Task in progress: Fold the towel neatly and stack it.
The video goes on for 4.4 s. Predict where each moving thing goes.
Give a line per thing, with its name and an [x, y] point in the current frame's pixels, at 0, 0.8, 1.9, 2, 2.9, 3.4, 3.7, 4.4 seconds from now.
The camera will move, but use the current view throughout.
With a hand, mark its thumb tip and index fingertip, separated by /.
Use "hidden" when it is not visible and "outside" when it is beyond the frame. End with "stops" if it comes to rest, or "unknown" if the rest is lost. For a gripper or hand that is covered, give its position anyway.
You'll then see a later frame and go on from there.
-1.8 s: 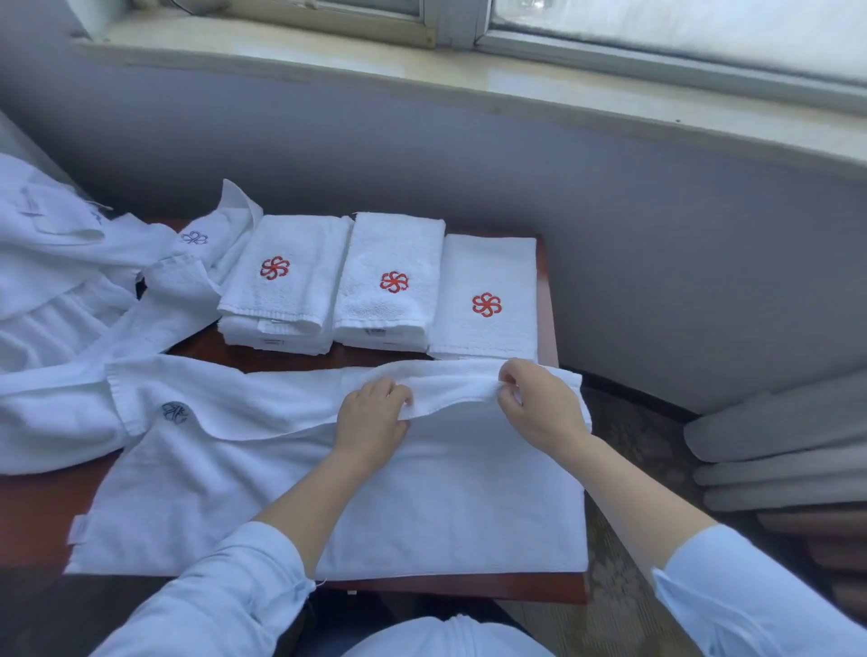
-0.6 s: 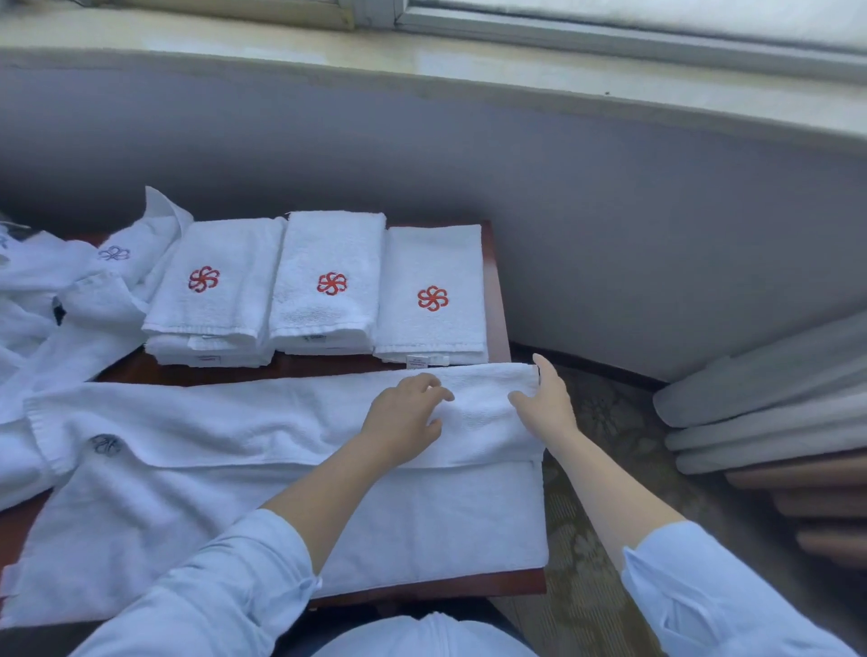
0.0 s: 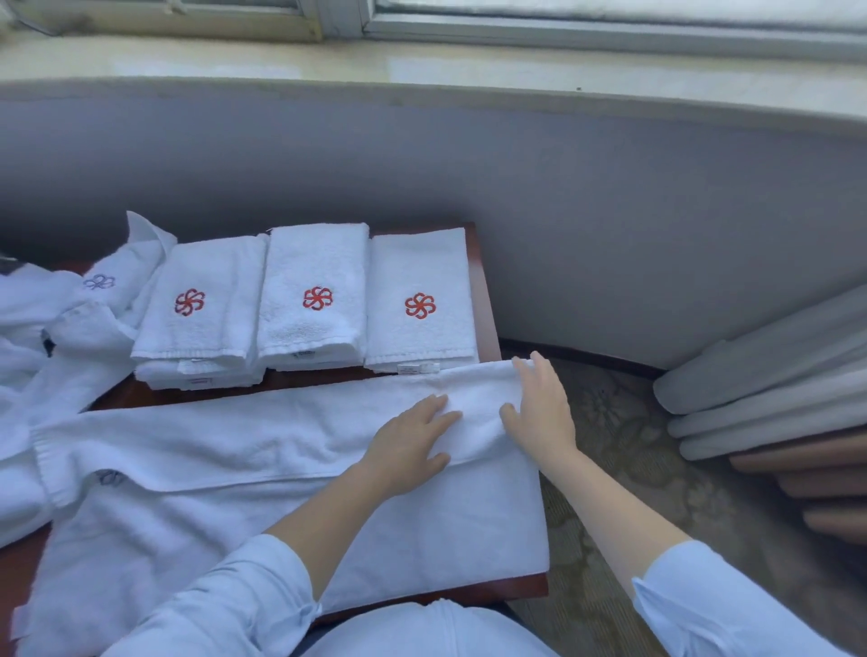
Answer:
white towel with blue flower: [291, 494] [299, 516] [284, 511] [278, 520] [277, 528] [259, 537] [244, 562] [288, 487]
left hand: [447, 450]/[458, 404] [382, 514]/[399, 461] [88, 507]/[111, 491] [84, 521]/[95, 516] outside/[126, 625] [87, 623]/[75, 639] [77, 612]/[56, 636] [98, 479]/[130, 457]
right hand: [510, 404]/[516, 361] [515, 460]/[503, 460] [238, 525]/[235, 485] [240, 525]/[239, 482] [249, 641]/[236, 575] [274, 603]/[270, 607] [270, 603]/[258, 617] [283, 434]/[278, 434]

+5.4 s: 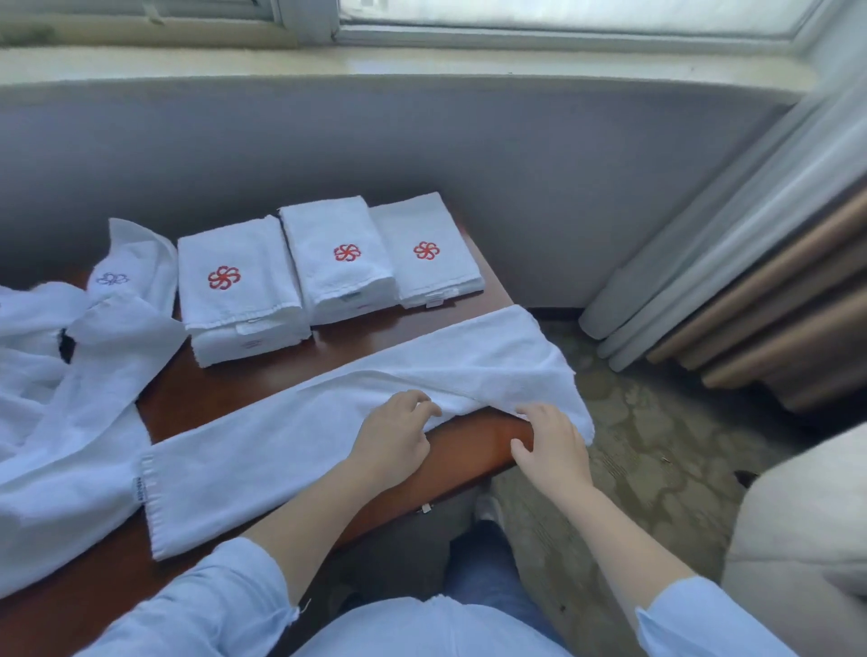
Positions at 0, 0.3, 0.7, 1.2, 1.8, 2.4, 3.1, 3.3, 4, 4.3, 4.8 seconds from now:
white towel with blue flower: [359, 413] [384, 408] [415, 399] [419, 393] [421, 365] [402, 385] [440, 369] [435, 380] [350, 414] [334, 424] [337, 419]
left hand: [417, 427]/[439, 403] [487, 414]/[509, 390] [499, 405]/[510, 389] [515, 340]/[504, 350] [503, 309]/[496, 317] [536, 351]/[537, 321] [542, 276]/[545, 287] [524, 280]/[518, 292] [397, 383]/[405, 364] [376, 391]/[343, 358] [423, 408]/[408, 362]
right hand: [517, 439]/[517, 408] [563, 439]/[553, 406] [588, 420]/[570, 412] [594, 364]/[589, 368] [587, 303]/[579, 306] [556, 354]/[547, 364] [568, 299]/[539, 295] [535, 294]/[522, 294] [468, 361]/[449, 330] [455, 365]/[442, 334] [438, 379]/[438, 338]

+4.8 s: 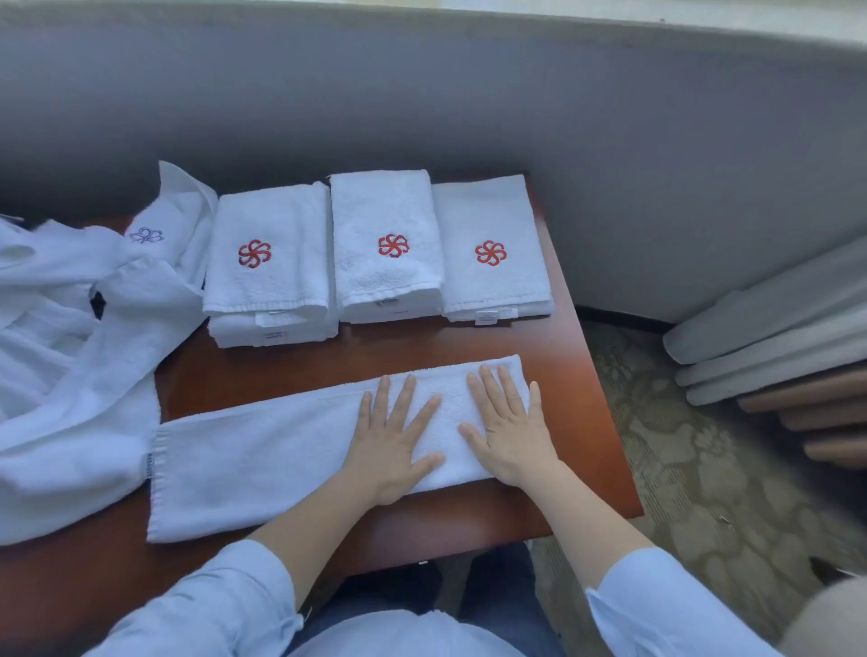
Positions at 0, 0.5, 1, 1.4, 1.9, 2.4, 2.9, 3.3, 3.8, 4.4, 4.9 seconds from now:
white towel with blue flower: [341, 444] [420, 449] [441, 465] [411, 466] [374, 464] [354, 484] [505, 468] [563, 439] [555, 429] [535, 459] [541, 493]
left hand: [440, 451]/[434, 394] [501, 469]/[492, 397] [425, 466]/[395, 417] [308, 473]/[287, 425] [243, 441]/[244, 409] [299, 418]/[290, 417] [493, 362]/[497, 363] [522, 398]/[521, 382] [550, 455]/[518, 383] [437, 445]/[443, 392] [459, 486]/[441, 437]
right hand: [465, 419]/[477, 372] [522, 422]/[535, 373] [511, 424]/[513, 374] [347, 464]/[344, 408] [309, 488]/[297, 428] [252, 453]/[263, 424] [533, 401]/[521, 371] [590, 396]/[571, 369] [555, 426]/[526, 370] [549, 481]/[543, 447] [537, 468]/[525, 435]

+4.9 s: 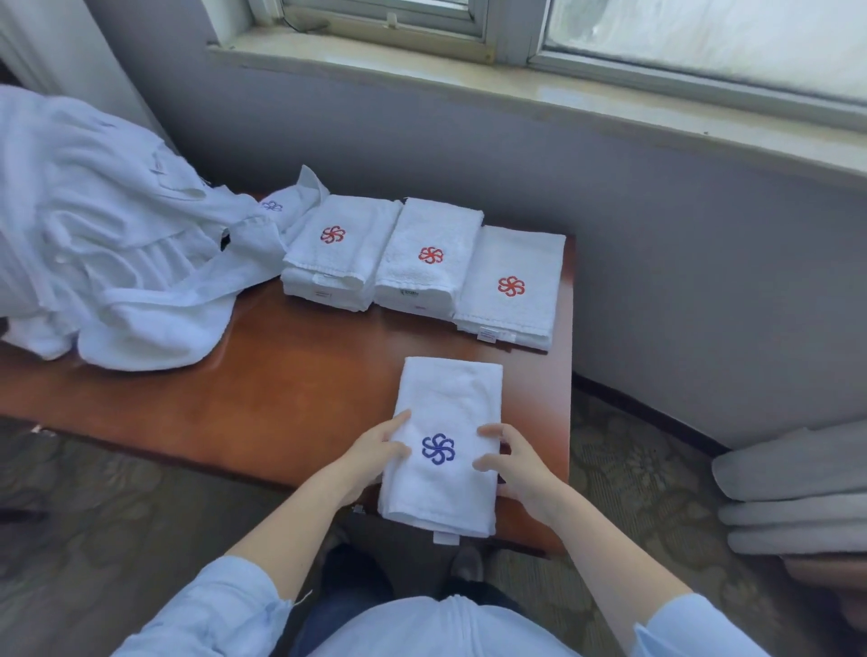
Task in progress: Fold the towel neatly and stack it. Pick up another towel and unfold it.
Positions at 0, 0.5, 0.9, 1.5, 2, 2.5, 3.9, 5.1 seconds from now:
white towel with blue flower: [444, 444] [433, 472] [419, 438] [494, 299] [520, 260] [516, 272] stops
white towel with purple flower: [196, 291] [196, 291] [196, 291] [196, 291] [196, 291] [196, 291] [216, 291] [271, 327]
left hand: [404, 449]/[409, 411] [391, 471]/[400, 427] [361, 445]/[396, 378] [436, 308]/[472, 253] [479, 265]/[499, 229] [474, 279]/[494, 245] [24, 368]/[26, 327] [94, 290]/[94, 294]
right hand: [475, 463]/[477, 433] [468, 480]/[470, 445] [448, 471]/[465, 413] [528, 333]/[542, 271] [548, 281]/[555, 241] [536, 299]/[548, 262] [114, 350]/[97, 301] [192, 290]/[198, 300]

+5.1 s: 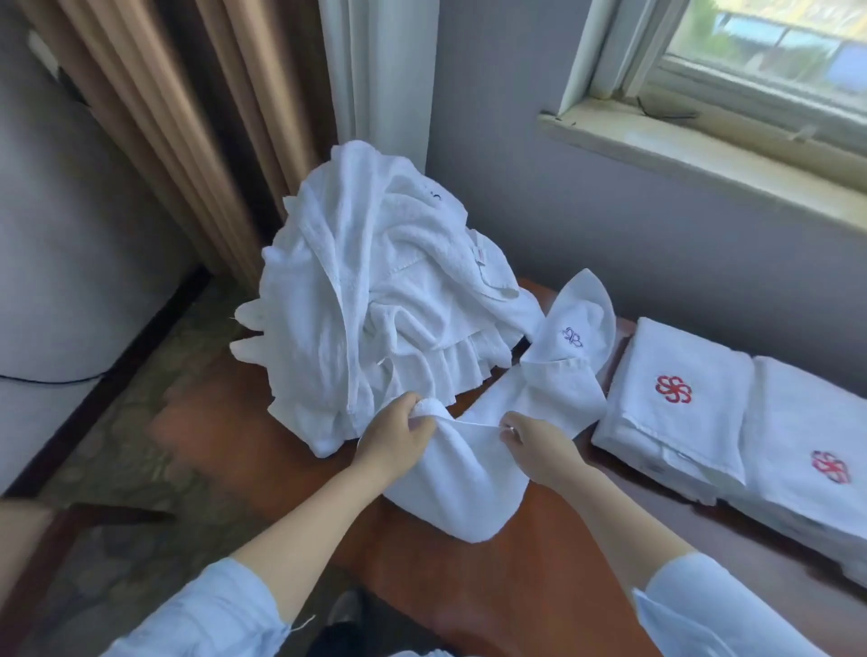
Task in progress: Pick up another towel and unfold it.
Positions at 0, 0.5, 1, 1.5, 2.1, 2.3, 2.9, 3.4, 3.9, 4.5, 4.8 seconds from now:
white towel with purple flower: [494, 427] [480, 495] [539, 545] [512, 498] [499, 501] [480, 502] [486, 506] [481, 501] [479, 502] [484, 496] [516, 525]
left hand: [426, 419]/[422, 423] [447, 436]/[424, 446] [497, 434]/[476, 434] [499, 430]/[521, 399] [481, 541]/[499, 502] [489, 509]/[485, 499] [614, 553]/[599, 567] [610, 517]/[618, 540] [628, 525]/[628, 537] [662, 532]/[670, 540] [656, 602]/[673, 572]
right hand: [509, 428]/[509, 439] [504, 535]/[499, 547] [613, 581]/[606, 598] [639, 511]/[618, 478] [615, 592]/[612, 550] [662, 622]/[667, 559] [675, 567]/[749, 532] [647, 586]/[643, 574] [662, 654]/[638, 620] [733, 626]/[737, 624] outside

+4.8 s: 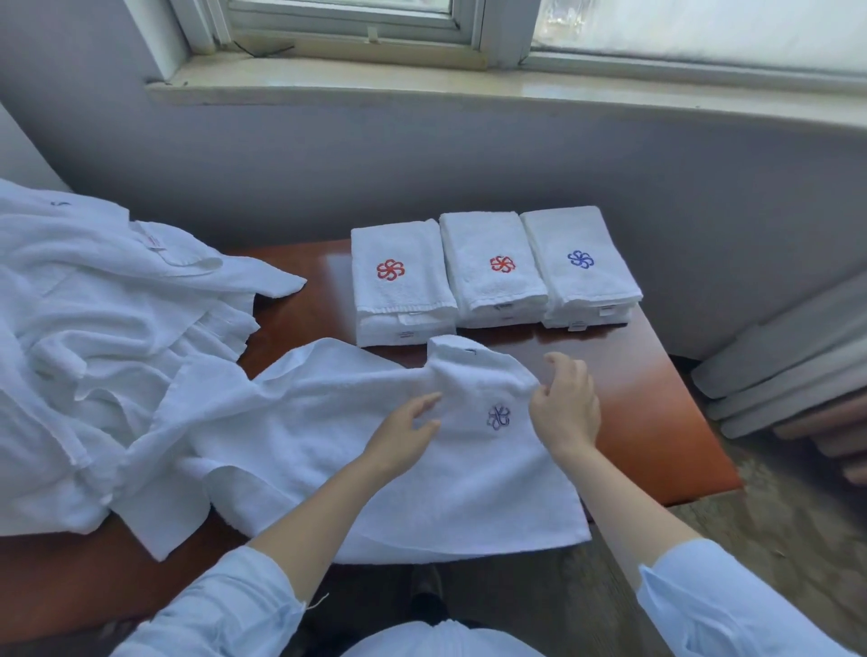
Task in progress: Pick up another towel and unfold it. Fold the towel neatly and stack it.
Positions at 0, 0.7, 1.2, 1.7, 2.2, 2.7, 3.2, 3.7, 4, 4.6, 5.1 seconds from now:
white towel with purple flower: [373, 454] [427, 450] [432, 459] [437, 455] [433, 462] [399, 436] [399, 459] [428, 468] [431, 472] [413, 472] [415, 468]
left hand: [433, 420]/[439, 393] [430, 466]/[445, 449] [303, 488]/[301, 464] [269, 409]/[280, 391] [268, 437]/[273, 417] [233, 331]/[235, 327] [225, 379]/[238, 379] [224, 469]/[231, 463] [233, 468]/[237, 457] [424, 397]/[429, 380] [482, 373]/[471, 371]
right hand: [546, 389]/[546, 361] [542, 432]/[546, 406] [375, 481]/[370, 465] [363, 397]/[350, 369] [402, 396]/[400, 384] [414, 305]/[417, 303] [413, 348]/[419, 347] [423, 429]/[423, 428] [399, 443]/[408, 442] [507, 386]/[494, 361] [545, 358]/[542, 343]

